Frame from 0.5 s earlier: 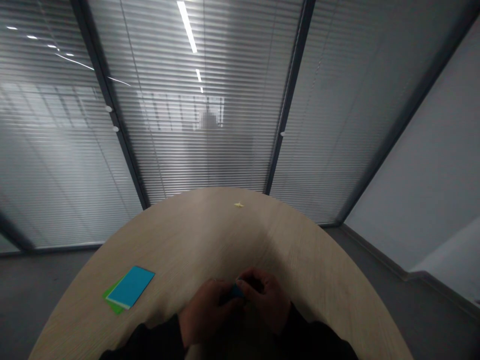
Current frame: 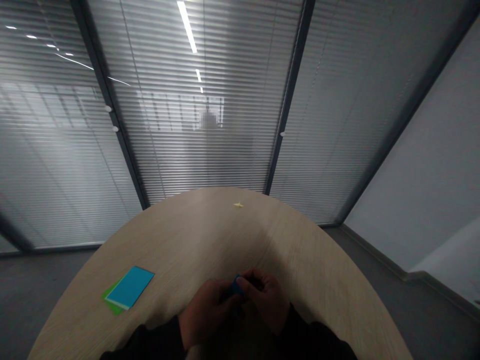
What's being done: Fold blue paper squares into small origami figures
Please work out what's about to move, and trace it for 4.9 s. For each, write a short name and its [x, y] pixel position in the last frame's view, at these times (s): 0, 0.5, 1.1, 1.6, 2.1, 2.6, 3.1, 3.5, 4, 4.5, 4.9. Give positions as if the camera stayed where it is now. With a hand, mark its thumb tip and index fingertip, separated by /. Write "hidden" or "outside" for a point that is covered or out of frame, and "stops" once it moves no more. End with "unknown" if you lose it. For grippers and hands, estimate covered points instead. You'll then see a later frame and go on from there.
small blue origami paper square: [235, 287] [236, 286] [239, 274] [239, 274] [238, 275] [238, 274] [239, 272] [236, 282] [233, 278] [235, 274] [232, 272]
left hand: [246, 295]/[249, 309] [245, 294]/[248, 303] [241, 286]/[241, 299] [241, 286]/[244, 299] [240, 289]/[241, 304] [240, 286]/[240, 301] [238, 283]/[237, 298] [233, 275]/[234, 289] [233, 277]/[229, 285] [229, 269]/[225, 275] [225, 266]/[224, 267]
right hand: [237, 278]/[239, 285] [238, 276]/[239, 283] [241, 272]/[247, 285] [238, 279]/[240, 290] [252, 262]/[251, 273] [239, 279]/[243, 289] [243, 273]/[243, 278] [240, 278]/[243, 282] [228, 297]/[235, 279] [243, 275]/[247, 268] [251, 271]/[247, 267]

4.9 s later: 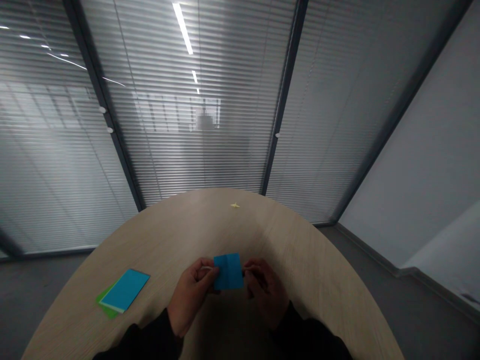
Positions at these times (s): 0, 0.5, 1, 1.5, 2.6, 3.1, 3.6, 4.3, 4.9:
small blue origami paper square: [228, 272] [229, 275] [228, 283] [232, 277] [228, 285] [230, 286] stops
left hand: [221, 266]/[220, 268] [223, 270]/[220, 273] [230, 282]/[227, 280] [234, 287]/[232, 284] [237, 287]/[234, 296] [238, 288]/[235, 299] [239, 292]/[245, 296] [238, 294]/[245, 296] [237, 293]/[242, 300]
right hand: [247, 271]/[243, 267] [235, 288]/[232, 283] [233, 294]/[228, 285] [239, 279]/[241, 266] [236, 276]/[237, 282] [235, 280]/[236, 285] [234, 279]/[234, 282] stops

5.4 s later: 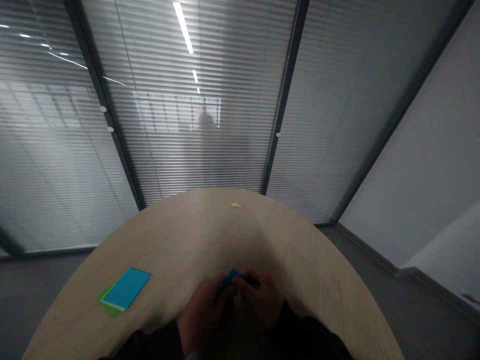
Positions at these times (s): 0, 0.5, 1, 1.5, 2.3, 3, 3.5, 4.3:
small blue origami paper square: [231, 278] [233, 277] [240, 268] [235, 272] [234, 274] [232, 270] [236, 285] [229, 274]
left hand: [234, 286]/[238, 292] [236, 285]/[237, 296] [237, 287]/[235, 281] [235, 285]/[236, 295] [233, 283]/[232, 297] [230, 278]/[230, 290] [232, 280]/[230, 292] [225, 270]/[225, 283]

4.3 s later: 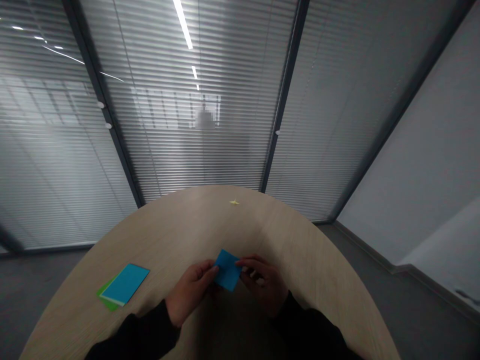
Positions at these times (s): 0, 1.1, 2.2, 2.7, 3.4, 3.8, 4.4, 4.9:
small blue origami paper square: [228, 270] [226, 267] [229, 272] [229, 265] [231, 259] [227, 268] [230, 261] [230, 272]
left hand: [223, 266]/[224, 278] [225, 272]/[224, 260] [226, 281]/[228, 286] [223, 272]/[226, 278] [223, 269]/[225, 272] [223, 271]/[224, 274] [222, 270]/[225, 265] [226, 276]/[228, 272]
right hand: [241, 275]/[234, 267] [237, 271]/[239, 263] [231, 279]/[229, 268] [237, 268]/[242, 261] [235, 267]/[235, 269] [232, 273]/[231, 275] [235, 270]/[233, 271] [232, 274]/[232, 278]

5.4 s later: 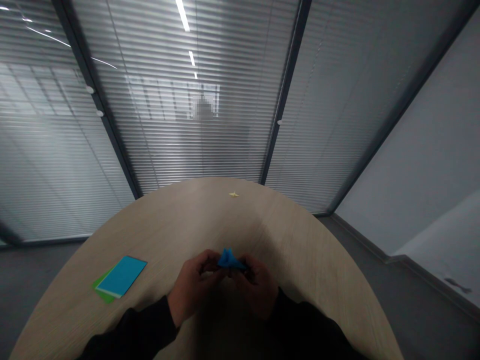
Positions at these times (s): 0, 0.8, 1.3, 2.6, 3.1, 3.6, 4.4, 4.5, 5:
small blue origami paper square: [229, 260] [228, 258] [226, 264] [227, 267] [234, 270] [229, 259] [229, 265] [229, 265] [229, 271]
left hand: [227, 270]/[227, 264] [223, 264]/[224, 263] [223, 264]/[223, 264] [227, 263]/[227, 270] [228, 267]/[228, 272] [223, 262]/[225, 266] [228, 269]/[231, 274] [229, 270]/[230, 274] [231, 277]/[230, 280]
right hand: [231, 269]/[231, 272] [232, 269]/[235, 243] [233, 266]/[232, 268] [229, 268]/[228, 270] [235, 260]/[234, 257] [229, 269]/[226, 266] [228, 274]/[230, 274] [229, 274]/[230, 274] [233, 271]/[236, 270]

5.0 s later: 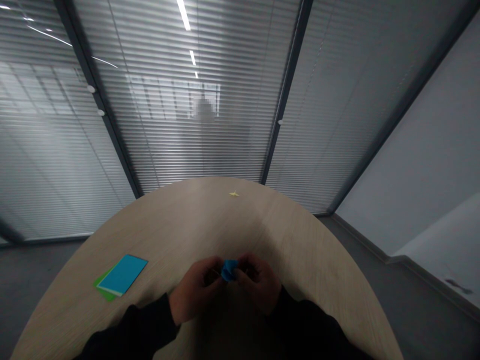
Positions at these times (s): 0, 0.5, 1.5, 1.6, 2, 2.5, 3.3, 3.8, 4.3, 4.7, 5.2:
small blue origami paper square: [229, 270] [227, 264] [230, 267] [229, 268] [227, 268] [227, 261] [227, 261] [229, 263] [228, 266] [226, 259] [226, 258]
left hand: [231, 276]/[230, 279] [227, 273]/[230, 276] [228, 268]/[229, 282] [228, 267]/[230, 281] [226, 264]/[225, 276] [230, 269]/[230, 269] [233, 271]/[230, 277] [232, 266]/[230, 273] [230, 262]/[228, 272] stops
right hand: [233, 271]/[236, 270] [230, 276]/[230, 271] [233, 268]/[235, 269] [233, 268]/[235, 270] [232, 267]/[237, 272] [234, 262]/[235, 270] [234, 263]/[234, 273] [233, 265]/[234, 274] [231, 268]/[233, 272] [235, 261]/[235, 255] [234, 265]/[231, 259]

